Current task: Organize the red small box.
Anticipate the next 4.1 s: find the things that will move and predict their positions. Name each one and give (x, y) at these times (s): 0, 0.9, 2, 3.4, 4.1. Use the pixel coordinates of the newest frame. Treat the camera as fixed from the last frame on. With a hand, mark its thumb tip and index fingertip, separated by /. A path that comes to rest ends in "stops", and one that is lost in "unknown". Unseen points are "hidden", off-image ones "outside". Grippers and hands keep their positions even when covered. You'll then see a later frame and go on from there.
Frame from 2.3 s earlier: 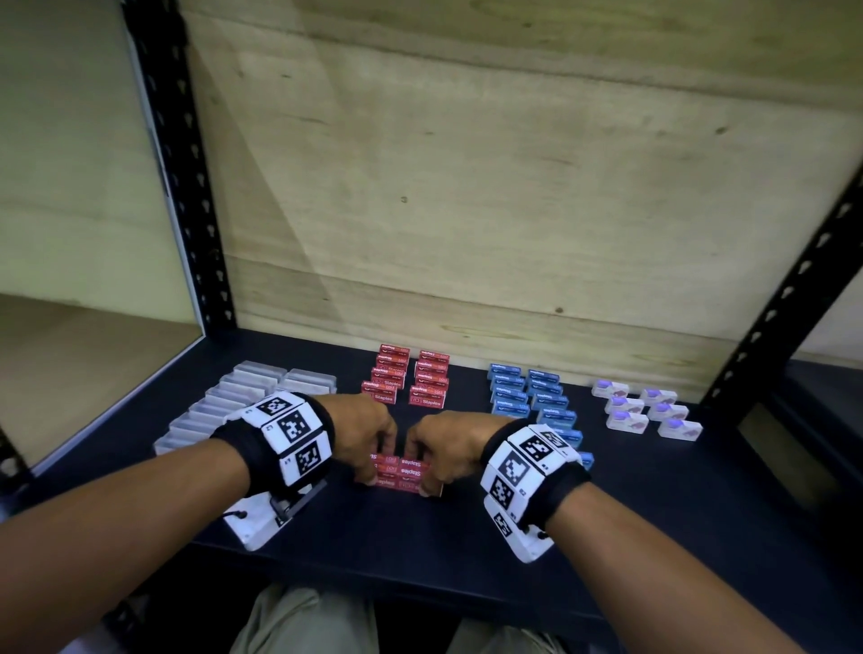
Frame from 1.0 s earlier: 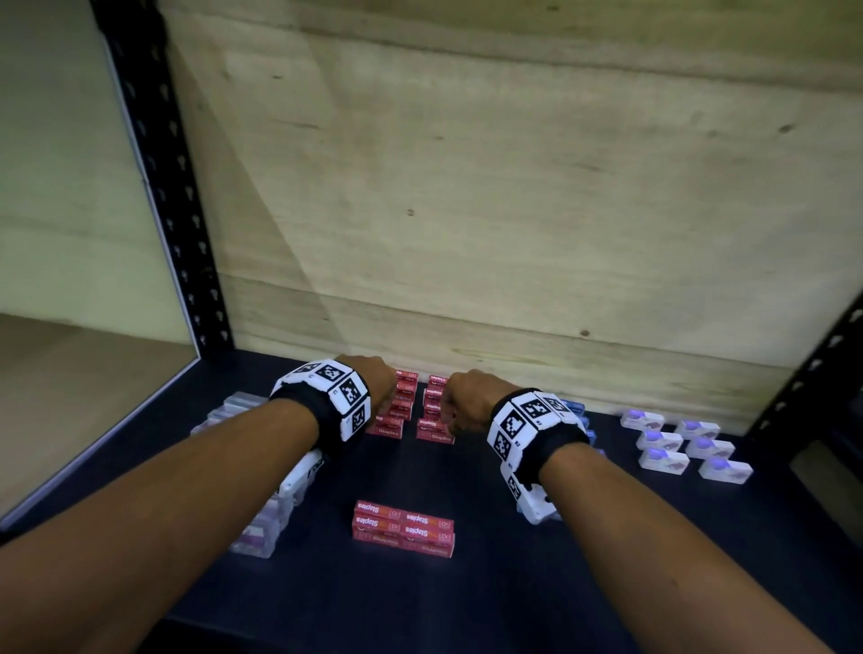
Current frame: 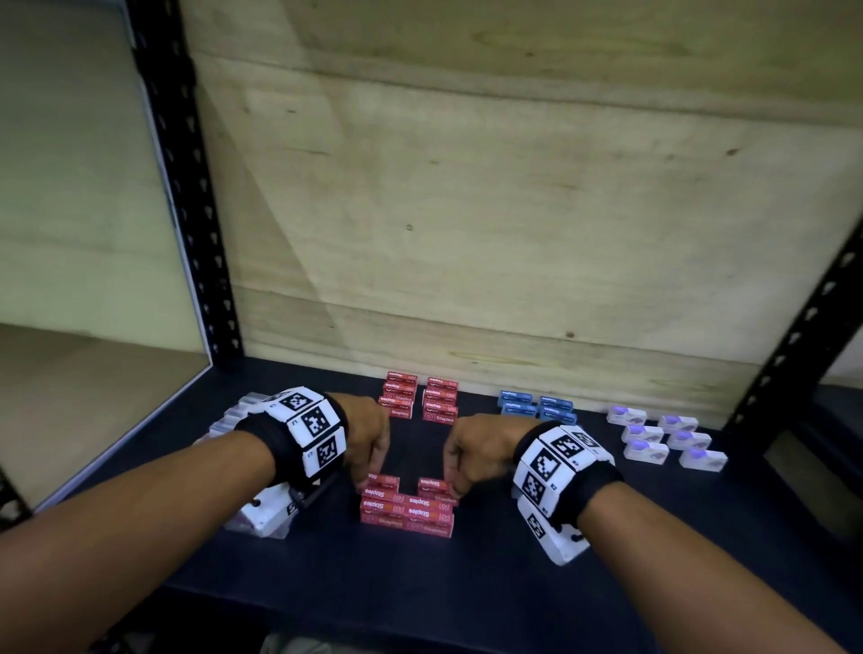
red staple box: (395, 407) (395, 407) (395, 407) (397, 417) (384, 476)
red staple box: (440, 413) (440, 413) (440, 413) (439, 423) (438, 481)
left hand: (363, 482)/(373, 471) (372, 532)/(394, 485) (377, 529)/(400, 487) (379, 409)/(391, 406) (366, 475)/(375, 466)
right hand: (455, 491)/(450, 488) (444, 541)/(437, 506) (424, 533)/(421, 499) (456, 426)/(456, 417) (461, 489)/(456, 485)

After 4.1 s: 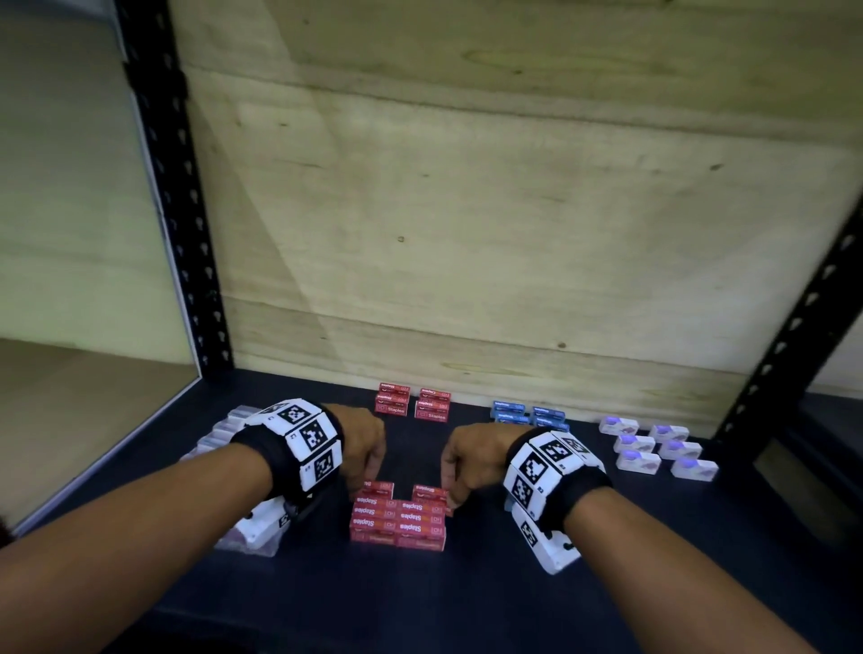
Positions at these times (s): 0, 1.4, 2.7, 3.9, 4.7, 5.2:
red staple box: (391, 405) (391, 405) (394, 407) (378, 484) stops
red staple box: (431, 411) (431, 411) (430, 412) (431, 488) stops
left hand: (357, 490)/(367, 480) (375, 488)/(383, 491) (375, 406)/(388, 394) (355, 477)/(369, 478) (368, 479)/(380, 481) (375, 480)/(385, 482)
right hand: (454, 503)/(449, 499) (430, 494)/(428, 500) (445, 411)/(445, 405) (452, 487)/(445, 489) (440, 483)/(435, 489) (436, 483)/(429, 487)

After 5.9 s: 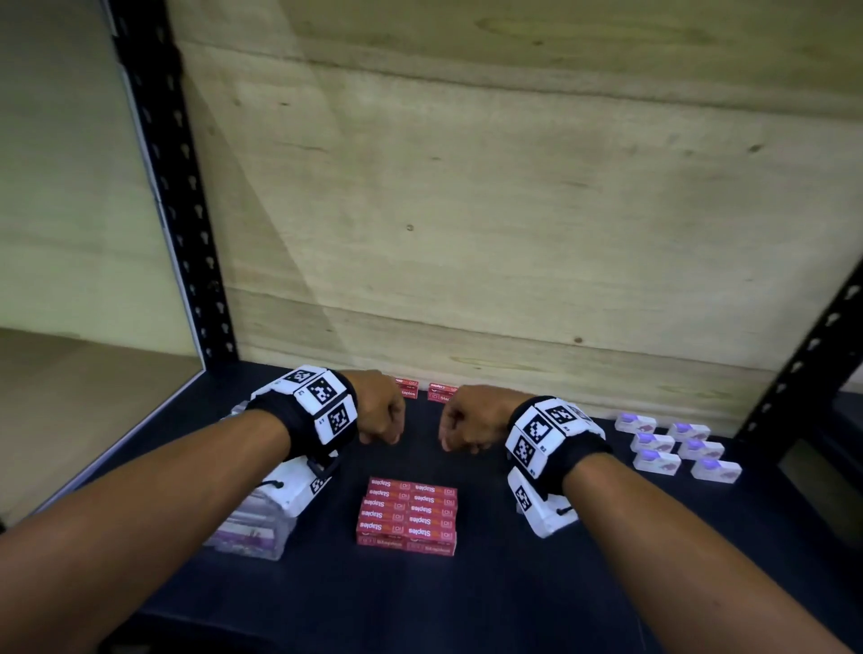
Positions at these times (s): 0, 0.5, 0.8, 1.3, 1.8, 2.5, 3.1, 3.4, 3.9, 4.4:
red staple box: (405, 388) (405, 388) (403, 387) (403, 392) (404, 426) (391, 469) stops
red staple box: (442, 392) (442, 392) (442, 393) (443, 396) (440, 431) (443, 477) (445, 485) (435, 480) stops
left hand: (395, 438)/(396, 437) (394, 384)/(399, 371) (389, 384)/(404, 372) (386, 385)/(402, 376) (389, 418)/(400, 414) (378, 464)/(388, 456) (380, 467)/(388, 468) (385, 469)/(395, 469) (390, 472)/(395, 468) (404, 461)/(402, 458)
right hand: (446, 444)/(446, 447) (456, 386)/(454, 375) (456, 387)/(456, 381) (459, 395)/(456, 386) (455, 433)/(452, 426) (463, 477)/(458, 471) (455, 477)/(450, 481) (445, 478)/(439, 480) (440, 481)/(437, 483) (451, 472)/(449, 466)

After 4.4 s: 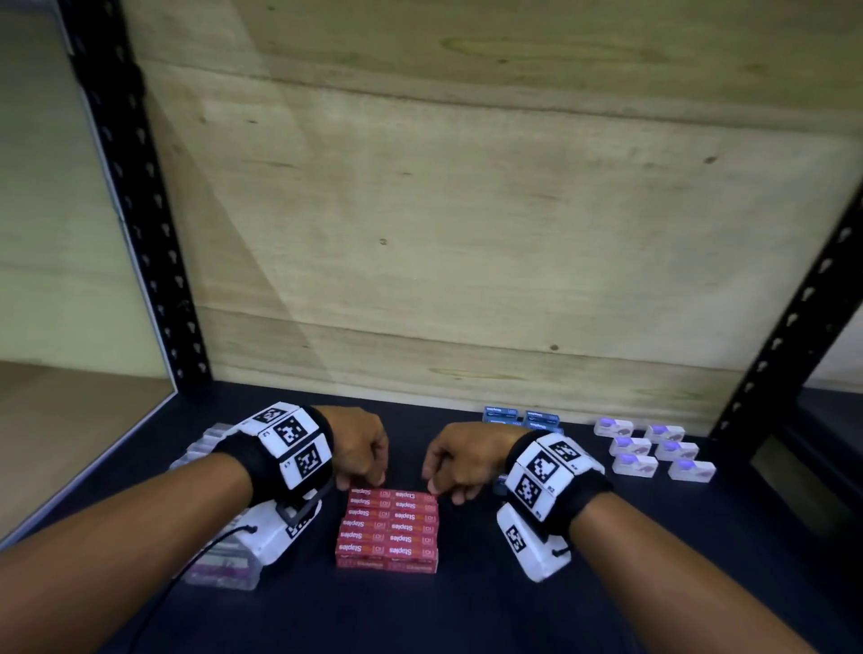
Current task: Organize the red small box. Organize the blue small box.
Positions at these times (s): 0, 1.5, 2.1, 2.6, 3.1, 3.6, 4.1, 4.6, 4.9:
blue staple box: hidden (526, 548) (532, 561) stops
blue staple box: hidden (580, 545) (582, 568) stops
blue staple box: hidden hidden hidden hidden (517, 488) (516, 488) (517, 525) (514, 543) (513, 544)
blue staple box: hidden (568, 492) (568, 492) (568, 492) (568, 492) (566, 491) (590, 535) (597, 554) (597, 554)
left hand: (383, 479)/(382, 475) (524, 547)/(520, 531) (530, 564)/(528, 547) (541, 555)/(528, 536) (505, 478)/(508, 459) (500, 472)/(500, 468) (505, 505)/(503, 506) (500, 526)/(500, 528) (503, 535)/(505, 527)
right hand: (431, 487)/(429, 481) (598, 553)/(591, 536) (599, 577)/(589, 559) (591, 564)/(582, 540) (580, 488)/(572, 469) (583, 486)/(575, 481) (610, 534)/(602, 528) (618, 557)/(608, 551) (628, 557)/(600, 540)

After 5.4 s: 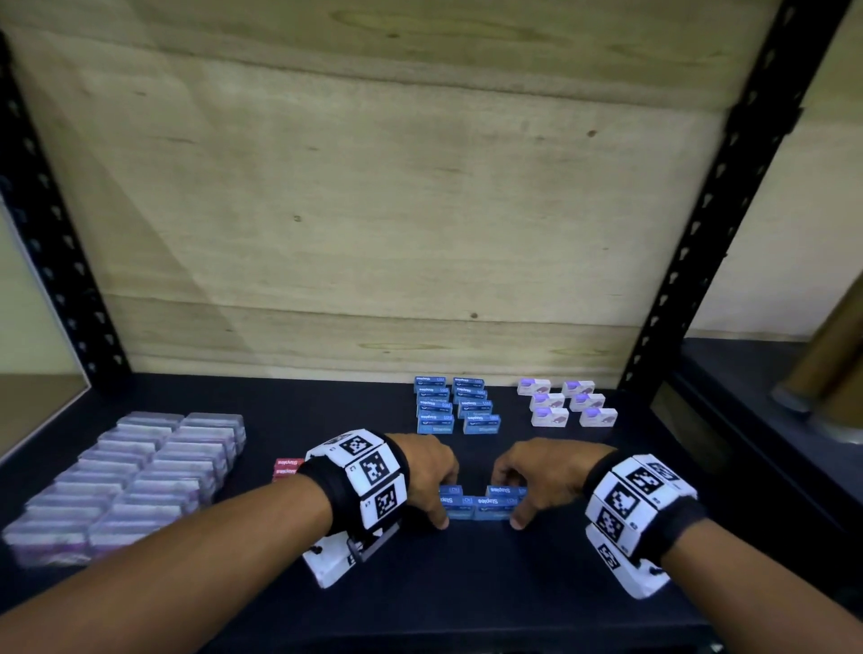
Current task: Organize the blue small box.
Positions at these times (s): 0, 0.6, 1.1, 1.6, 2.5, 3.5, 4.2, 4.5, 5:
blue staple box: (436, 425) (436, 425) (436, 425) (438, 421) (438, 455) (440, 482) (453, 481) stops
blue staple box: (481, 425) (481, 425) (481, 425) (481, 422) (489, 459) (507, 485) (493, 483) stops
left hand: (448, 525)/(447, 489) (460, 519)/(455, 491) (450, 512)/(452, 473) (430, 423)/(427, 404) (424, 454)/(423, 447) (412, 503)/(439, 465) (441, 522)/(453, 480) stops
right hand: (511, 526)/(495, 491) (496, 519)/(484, 493) (500, 505)/(488, 475) (496, 424)/(491, 408) (505, 458)/(498, 452) (531, 500)/(508, 473) (505, 528)/(480, 483) stops

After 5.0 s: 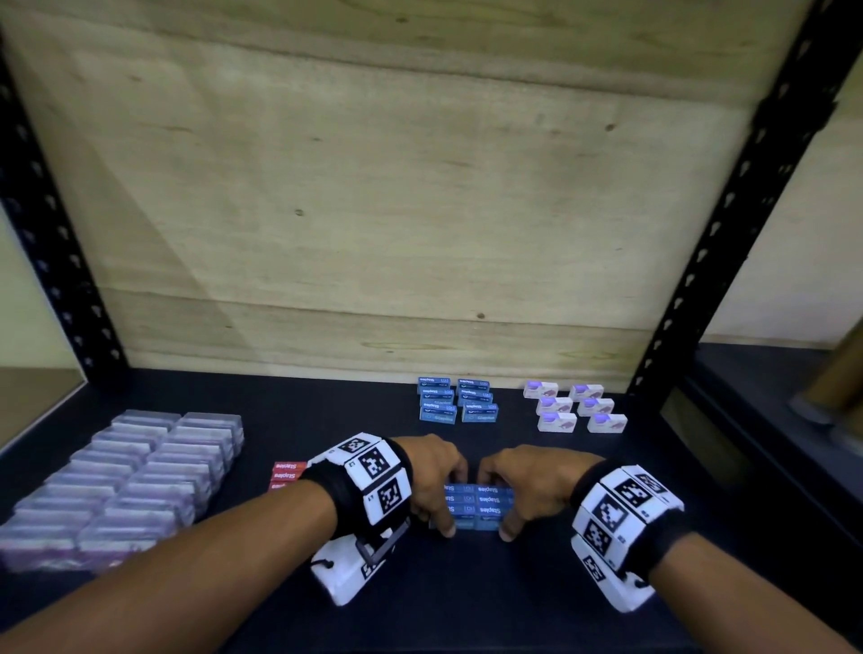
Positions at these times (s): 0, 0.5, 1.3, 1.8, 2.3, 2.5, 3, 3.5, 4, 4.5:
blue staple box: (438, 413) (438, 413) (438, 413) (442, 411) (442, 444) (441, 465) (440, 482) (447, 481) stops
blue staple box: (480, 413) (480, 413) (480, 413) (477, 411) (488, 448) (497, 470) (508, 484) (502, 484) stops
left hand: (449, 530)/(458, 492) (449, 534)/(457, 497) (437, 406)/(436, 390) (433, 410)/(425, 400) (433, 445)/(426, 431) (430, 468)/(425, 452) (431, 474)/(435, 477) (439, 477)/(441, 478) (449, 472)/(449, 475) (448, 469)/(450, 468)
right hand: (504, 539)/(481, 490) (505, 538)/(481, 490) (490, 405)/(487, 393) (486, 415)/(483, 405) (499, 451)/(496, 442) (509, 473)/(505, 465) (518, 474)/(515, 479) (515, 479)/(514, 482) (506, 479)/(506, 482) (508, 476)/(503, 478)

